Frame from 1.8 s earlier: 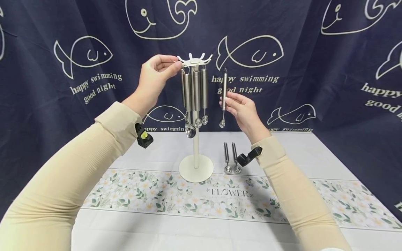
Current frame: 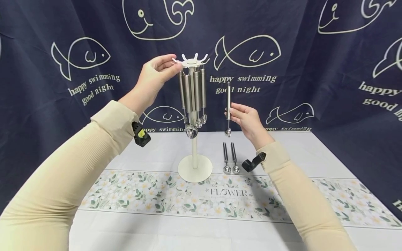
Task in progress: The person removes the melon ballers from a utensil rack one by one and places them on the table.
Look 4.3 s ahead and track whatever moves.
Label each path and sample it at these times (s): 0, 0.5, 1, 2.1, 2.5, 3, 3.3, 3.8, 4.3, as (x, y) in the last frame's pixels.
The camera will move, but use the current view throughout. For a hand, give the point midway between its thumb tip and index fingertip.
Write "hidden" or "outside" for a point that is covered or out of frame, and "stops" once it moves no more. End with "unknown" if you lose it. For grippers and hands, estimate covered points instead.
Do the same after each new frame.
steel melon baller: (229, 107) (233, 114) (237, 120) (246, 133) (248, 139) (248, 148) (246, 150) (244, 154) (243, 156)
right hand: (233, 107) (238, 114) (241, 117) (251, 132) (252, 138) (252, 145) (250, 148) (249, 151) (248, 154)

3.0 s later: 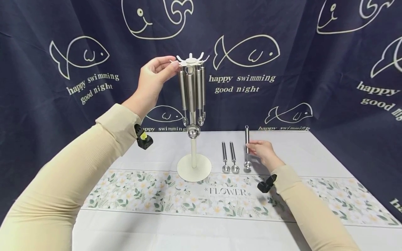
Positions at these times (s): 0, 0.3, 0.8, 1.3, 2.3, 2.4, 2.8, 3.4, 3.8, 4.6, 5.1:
steel melon baller: (247, 147) (245, 150) (243, 153) (241, 156) stops
right hand: (251, 144) (249, 147) (248, 150) (247, 154) (248, 155) (248, 155) (250, 152) (248, 147) (246, 141) (234, 123) (225, 108)

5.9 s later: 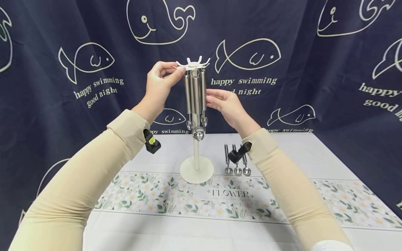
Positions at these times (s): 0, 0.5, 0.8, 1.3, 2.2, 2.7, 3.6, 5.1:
steel melon baller: hidden (206, 96) (208, 92) (213, 87) (223, 97) (229, 103) (241, 122) (255, 138)
right hand: (209, 94) (209, 95) (211, 93) (215, 90) (226, 99) (232, 105) (245, 122) (259, 137)

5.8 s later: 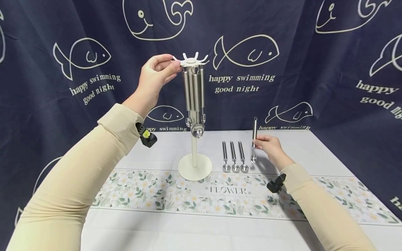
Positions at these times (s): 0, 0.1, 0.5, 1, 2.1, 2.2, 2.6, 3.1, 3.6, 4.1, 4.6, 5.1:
steel melon baller: (254, 139) (254, 140) (255, 142) (252, 148) (248, 151) (248, 152) (247, 154) stops
right hand: (259, 139) (259, 140) (258, 143) (256, 148) (256, 152) stops

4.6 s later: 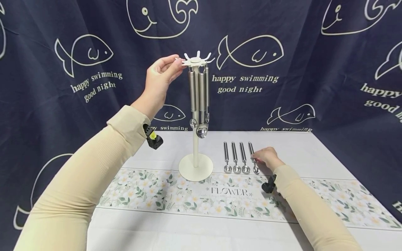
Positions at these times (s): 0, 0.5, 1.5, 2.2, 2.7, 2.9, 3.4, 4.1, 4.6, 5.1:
steel melon baller: (207, 93) (207, 93) (207, 93) (207, 93) (207, 93) (207, 93) (207, 93) (207, 93) (207, 93) (212, 88)
right hand: (259, 157) (258, 156) (255, 138) (249, 124) (239, 116) (236, 113) (225, 104) (213, 96) (210, 94) (215, 92)

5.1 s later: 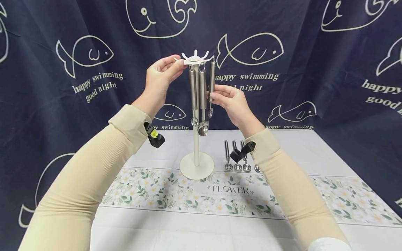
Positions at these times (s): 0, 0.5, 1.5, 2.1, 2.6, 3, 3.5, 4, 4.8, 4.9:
steel melon baller: (212, 86) (219, 90) (229, 100) (240, 107) (251, 120) (259, 128) (263, 139) (264, 148) (263, 153) (263, 154)
right hand: (214, 91) (221, 95) (232, 103) (243, 108) (255, 120) (263, 127) (267, 138) (267, 146) (268, 153) (268, 153)

